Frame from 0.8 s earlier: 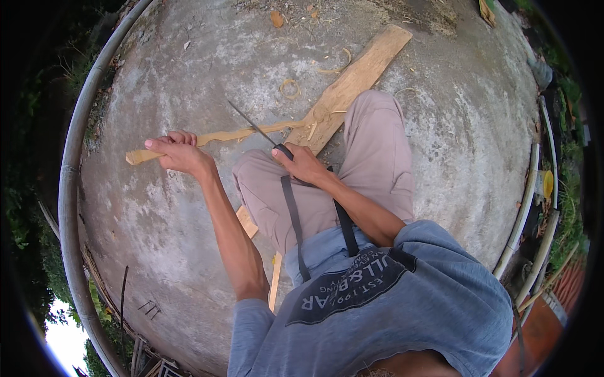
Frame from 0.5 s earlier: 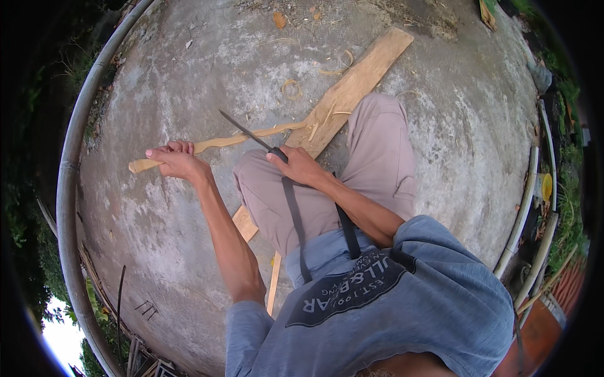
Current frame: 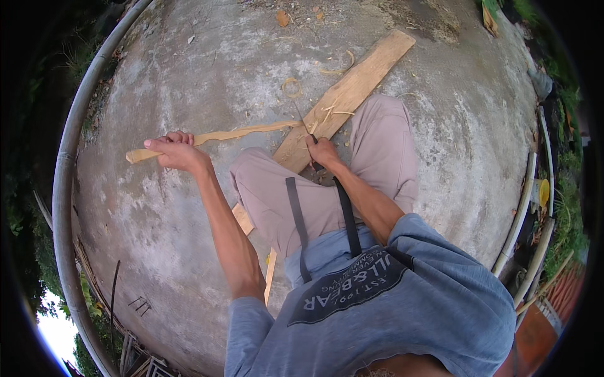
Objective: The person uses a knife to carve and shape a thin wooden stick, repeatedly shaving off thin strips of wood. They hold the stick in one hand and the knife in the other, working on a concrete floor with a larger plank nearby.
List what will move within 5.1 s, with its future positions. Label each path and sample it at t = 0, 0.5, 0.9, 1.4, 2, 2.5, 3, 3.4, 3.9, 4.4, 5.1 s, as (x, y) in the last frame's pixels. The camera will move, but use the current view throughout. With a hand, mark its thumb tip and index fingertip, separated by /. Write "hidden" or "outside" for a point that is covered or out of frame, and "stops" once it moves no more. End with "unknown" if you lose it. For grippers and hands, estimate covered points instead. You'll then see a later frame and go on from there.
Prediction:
wavy carved wooden stick: (215, 136) (215, 125) (229, 93) (245, 150) (256, 172) (242, 184) (231, 189) (233, 190) (230, 193) stops
black-handled knife: (308, 130) (305, 107) (343, 75) (322, 132) (278, 154) (307, 140) (301, 152) (317, 142) (295, 143) (316, 139) (336, 140)
left hand: (144, 140)/(171, 144) (145, 121)/(164, 133) (159, 54)/(167, 72) (156, 170)/(183, 176) (185, 212)/(214, 221) (185, 214)/(212, 222) (177, 215)/(206, 220) (181, 221)/(209, 220) (181, 219)/(212, 218) (181, 222)/(215, 218) (184, 215)/(207, 219)
right hand: (302, 138)/(307, 151) (301, 109)/(300, 127) (342, 86)/(337, 96) (319, 139)/(318, 151) (294, 168)/(303, 170) (308, 151)/(315, 159) (315, 165)/(322, 167) (317, 157)/(325, 163) (309, 152)/(319, 158) (319, 149)/(326, 156) (344, 161)/(356, 158)

